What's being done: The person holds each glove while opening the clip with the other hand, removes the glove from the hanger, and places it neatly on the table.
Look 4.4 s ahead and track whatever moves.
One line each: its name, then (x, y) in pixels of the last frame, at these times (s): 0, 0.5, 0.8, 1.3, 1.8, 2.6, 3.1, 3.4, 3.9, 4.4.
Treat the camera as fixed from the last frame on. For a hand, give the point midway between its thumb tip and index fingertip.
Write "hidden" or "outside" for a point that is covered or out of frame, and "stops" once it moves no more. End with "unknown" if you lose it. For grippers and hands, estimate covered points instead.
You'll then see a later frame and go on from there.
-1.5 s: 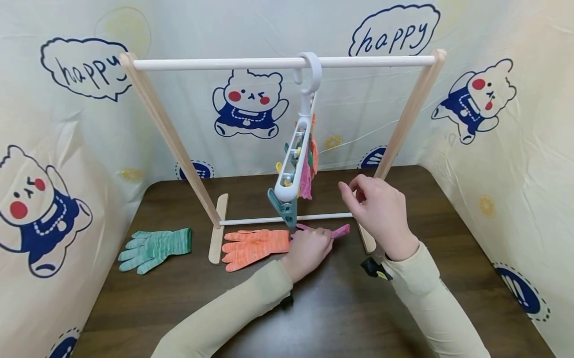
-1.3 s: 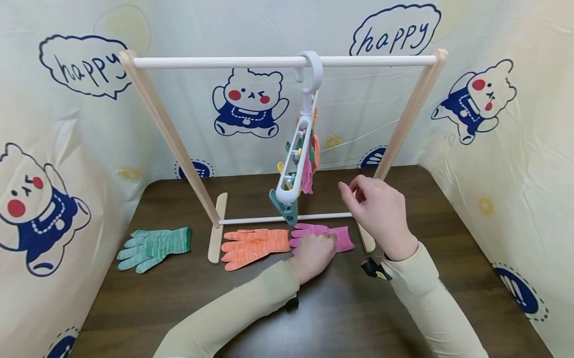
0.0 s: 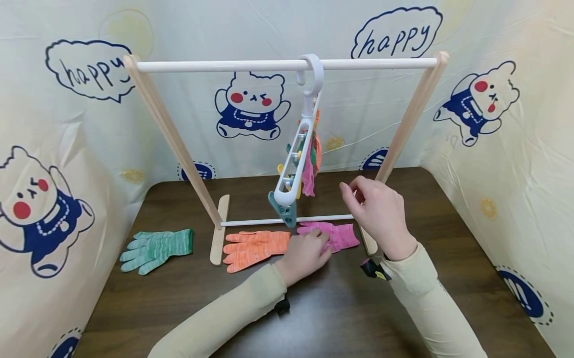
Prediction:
left hand: (321, 246) (306, 231) (302, 224) (297, 205) (298, 179) (302, 171) (299, 161) (303, 166) (304, 167) (302, 171)
right hand: (339, 192) (336, 189) (334, 186) (331, 176) (329, 164) (311, 143) (303, 143) (303, 142) (306, 141) (308, 139)

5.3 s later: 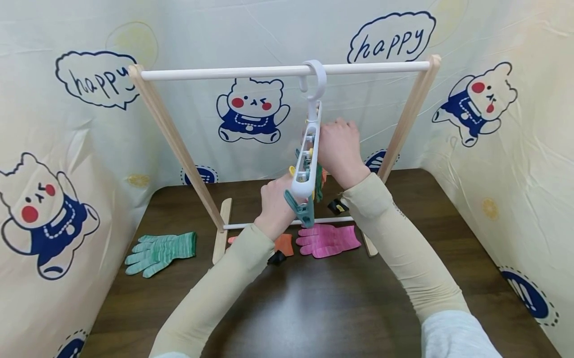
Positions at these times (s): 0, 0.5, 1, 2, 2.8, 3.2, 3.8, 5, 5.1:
pink knit glove: (306, 187) (304, 192) (313, 209) (330, 242) (331, 265) (333, 264) (341, 268) (331, 271) (331, 271)
green knit glove: (319, 181) (319, 181) (319, 181) (319, 181) (319, 181) (319, 181) (328, 167) stops
white hanger with colored clips: (311, 136) (321, 136) (311, 137) (301, 128) stops
left hand: (291, 188) (294, 196) (290, 207) (318, 249) (336, 280) (339, 280) (336, 271) (314, 173) (315, 169)
right hand: (307, 141) (303, 139) (311, 142) (320, 155) (322, 156) (322, 155) (327, 156) (334, 153) (334, 154)

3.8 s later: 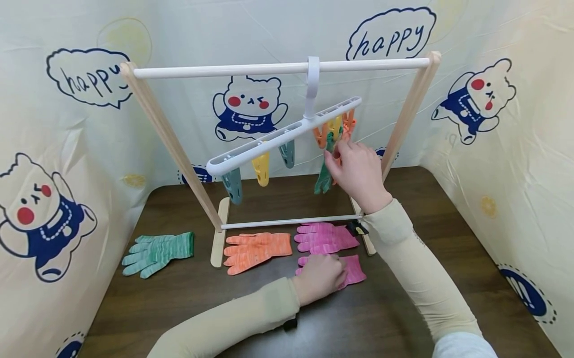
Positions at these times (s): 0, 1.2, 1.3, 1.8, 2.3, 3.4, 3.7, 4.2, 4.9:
green knit glove: (326, 167) (319, 164) (321, 164) (326, 163) (328, 165) (325, 173) (326, 174) (327, 175) (327, 181)
white hanger with colored clips: (299, 128) (299, 128) (299, 128) (299, 128) (291, 126) stops
left hand: (334, 272) (312, 173) (312, 169) (319, 164) (323, 172) (320, 172) (317, 173) (316, 173) (315, 177)
right hand: (325, 155) (332, 153) (332, 153) (335, 149) (333, 141) (331, 133) (334, 137) (335, 134) (339, 130)

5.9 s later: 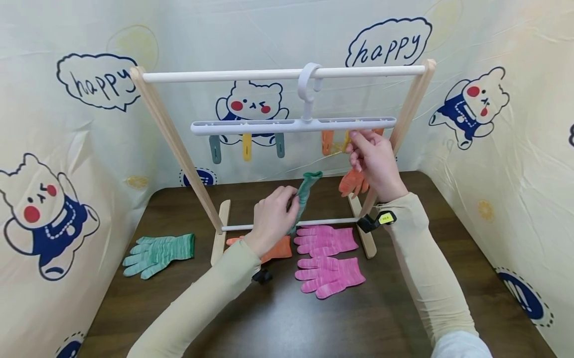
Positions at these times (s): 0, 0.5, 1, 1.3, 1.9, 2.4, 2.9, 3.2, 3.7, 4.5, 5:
green knit glove: (302, 198) (288, 205) (265, 212) (247, 217) (209, 225) (168, 248) (162, 267) (165, 290) (160, 292) (147, 296) (141, 297)
left hand: (290, 196) (276, 204) (252, 212) (231, 217) (188, 228) (144, 246) (141, 275) (152, 308) (149, 311) (178, 276) (235, 241)
right hand: (341, 133) (346, 137) (345, 154) (344, 162) (343, 172) (340, 176) (339, 177) (337, 179) (335, 182) (338, 173) (339, 152)

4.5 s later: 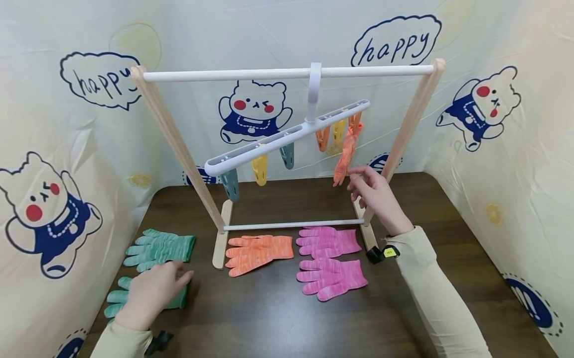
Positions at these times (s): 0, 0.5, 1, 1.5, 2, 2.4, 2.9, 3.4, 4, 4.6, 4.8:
orange knit glove: (347, 153) (347, 153) (347, 153) (347, 153) (347, 153) (347, 153) (328, 160) (325, 169) (331, 173) stops
white hanger with colored clips: (300, 131) (300, 131) (300, 131) (300, 131) (302, 134) (298, 134) (293, 134) (287, 135) (282, 131) (289, 133) (290, 134)
left hand: (180, 276) (237, 242) (282, 212) (297, 193) (304, 184) (315, 171) (324, 166) (322, 168) stops
right hand: (342, 174) (343, 153) (348, 137) (348, 116) (335, 114) (336, 121) (337, 128) stops

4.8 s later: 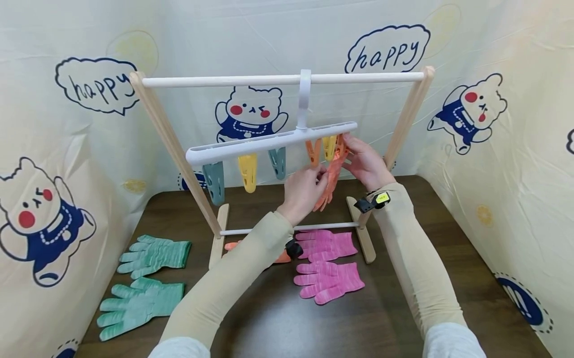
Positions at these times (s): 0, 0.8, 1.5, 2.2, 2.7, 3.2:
orange knit glove: (332, 175) (313, 195) (286, 210) (265, 234) (272, 278) (256, 299)
white hanger with colored clips: (287, 138) (296, 133) (312, 139) stops
left hand: (320, 174) (303, 192) (274, 211) (252, 239) (257, 284) (256, 317)
right hand: (333, 134) (341, 130) (331, 153) (328, 180) (332, 186) (333, 187)

